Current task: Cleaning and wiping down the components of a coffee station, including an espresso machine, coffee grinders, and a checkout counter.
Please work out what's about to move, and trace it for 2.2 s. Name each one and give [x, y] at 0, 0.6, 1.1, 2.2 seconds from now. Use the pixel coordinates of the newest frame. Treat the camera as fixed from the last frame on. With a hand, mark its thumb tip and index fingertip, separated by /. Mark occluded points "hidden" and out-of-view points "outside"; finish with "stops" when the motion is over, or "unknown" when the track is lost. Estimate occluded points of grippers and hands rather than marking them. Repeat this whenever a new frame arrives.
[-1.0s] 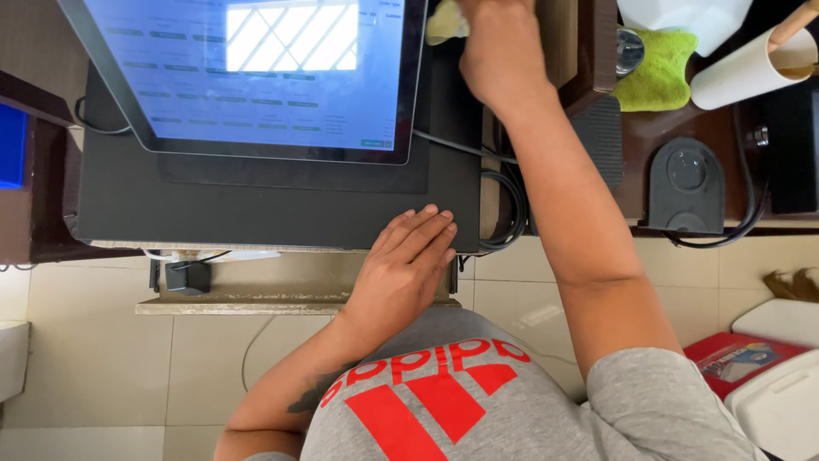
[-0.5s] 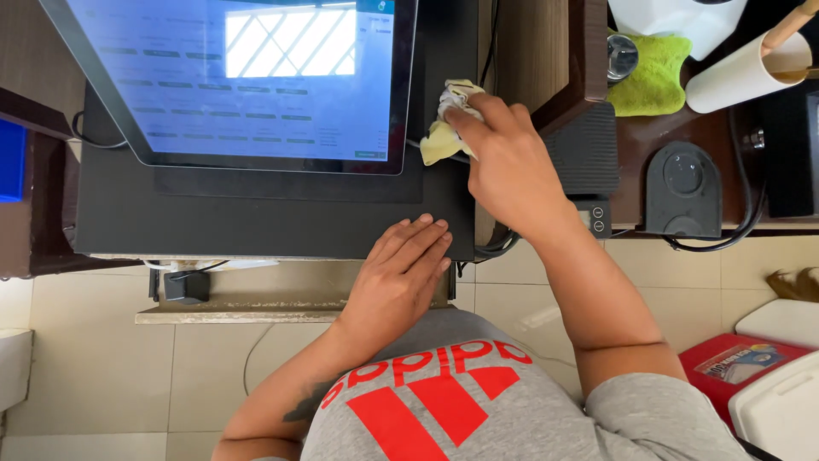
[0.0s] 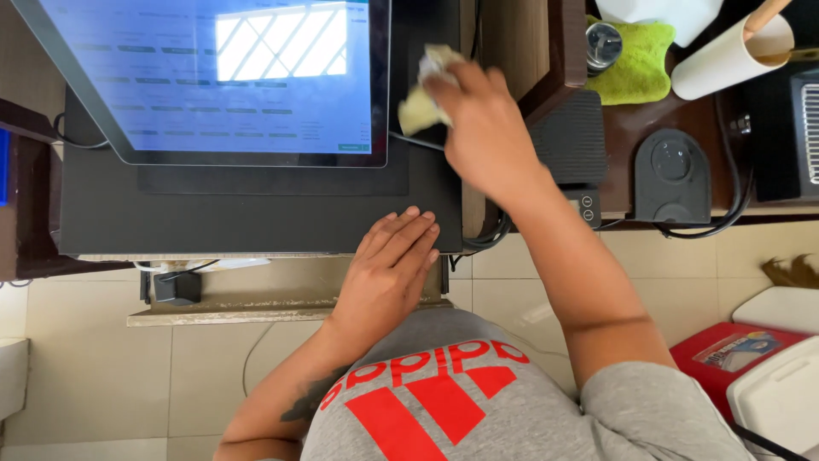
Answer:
crumpled yellow and white cloth: [429, 90] [445, 98] [429, 77] outside
left hand: [431, 254]/[434, 227] [433, 259]/[438, 233] [440, 187]/[437, 132] [430, 180]/[424, 135]
right hand: [469, 119]/[430, 79] [479, 127]/[445, 81] [459, 116]/[432, 70] outside

